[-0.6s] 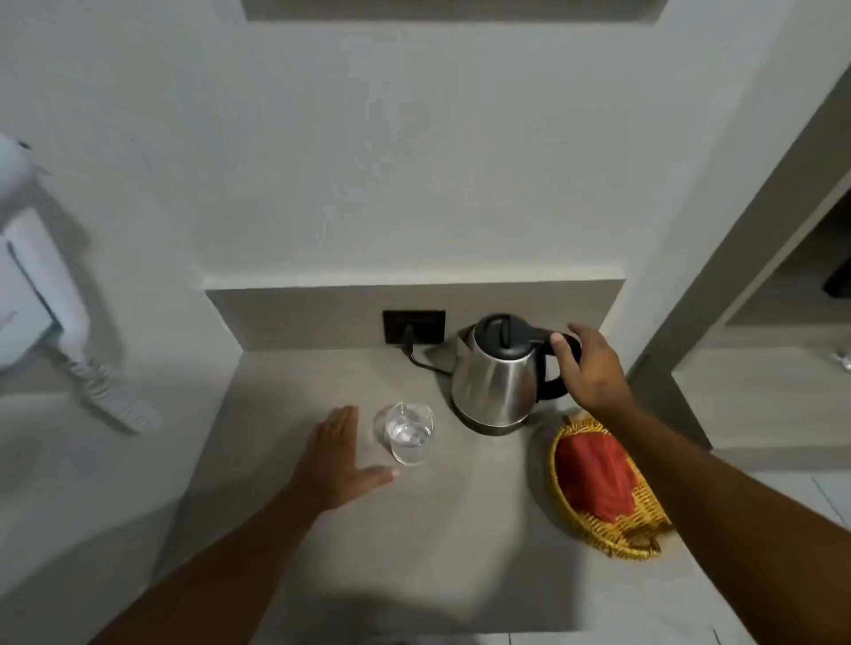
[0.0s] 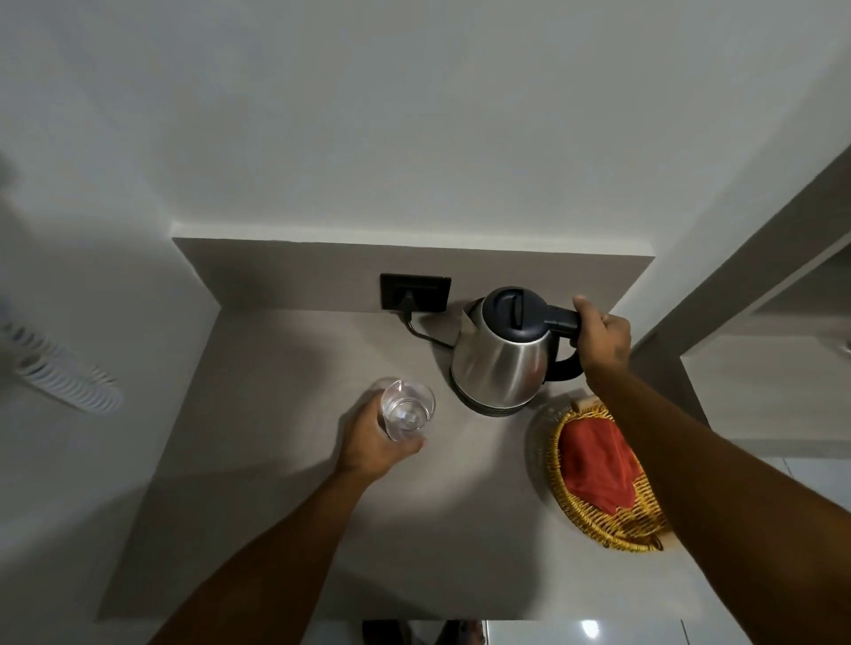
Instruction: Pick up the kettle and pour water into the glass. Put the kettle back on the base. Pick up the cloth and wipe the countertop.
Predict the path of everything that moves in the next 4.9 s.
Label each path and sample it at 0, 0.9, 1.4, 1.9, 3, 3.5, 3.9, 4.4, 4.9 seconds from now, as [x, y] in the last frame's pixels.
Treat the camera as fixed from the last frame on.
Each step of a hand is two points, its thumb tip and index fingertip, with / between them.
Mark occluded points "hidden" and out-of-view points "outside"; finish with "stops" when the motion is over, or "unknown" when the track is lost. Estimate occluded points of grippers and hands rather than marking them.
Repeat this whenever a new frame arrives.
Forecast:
stainless steel electric kettle with black handle: [505, 351] [459, 315] [452, 309] [456, 299] [489, 342] [506, 344] [509, 347] [503, 353] [504, 351]
red cloth: [598, 463] [598, 463] [598, 463] [598, 463] [598, 463] [598, 463] [598, 463] [598, 463] [593, 439]
left hand: [425, 448]/[401, 393] [426, 447]/[404, 406] [427, 445]/[402, 407] [429, 444]/[400, 401] [428, 447]/[404, 400] [427, 447]/[407, 397] [429, 447]/[406, 392] [428, 447]/[405, 393] [399, 449]/[360, 393]
right hand: [578, 298]/[570, 329] [414, 322]/[457, 321] [395, 346]/[434, 340] [395, 332]/[437, 330] [524, 278]/[523, 303] [581, 303]/[573, 323] [587, 305]/[577, 325] [588, 303]/[570, 329] [564, 443]/[587, 428]

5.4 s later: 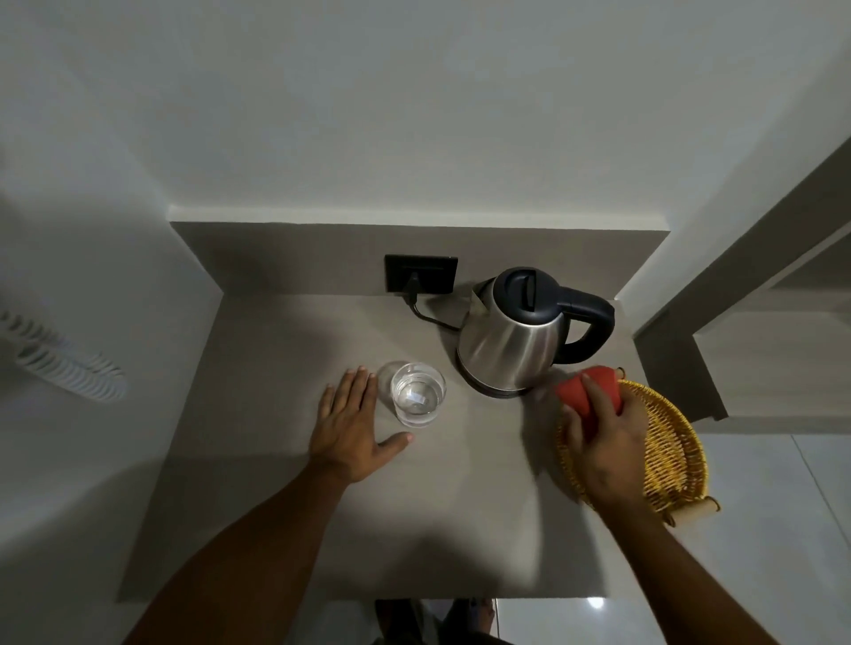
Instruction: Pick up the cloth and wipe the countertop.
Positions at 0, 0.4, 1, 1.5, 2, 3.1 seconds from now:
clear drinking glass: [416, 394] [416, 394] [372, 368] [353, 377] [367, 390] [403, 402]
red cloth: [589, 396] [489, 426] [391, 421] [405, 467] [449, 413] [600, 418]
left hand: [410, 431]/[370, 379] [422, 434]/[391, 368] [402, 389]/[371, 344] [384, 402]/[349, 355] [398, 417]/[367, 369] [430, 435]/[403, 384]
right hand: [566, 410]/[589, 381] [467, 445]/[481, 414] [372, 449]/[372, 419] [394, 514]/[389, 484] [437, 439]/[443, 409] [570, 425]/[594, 407]

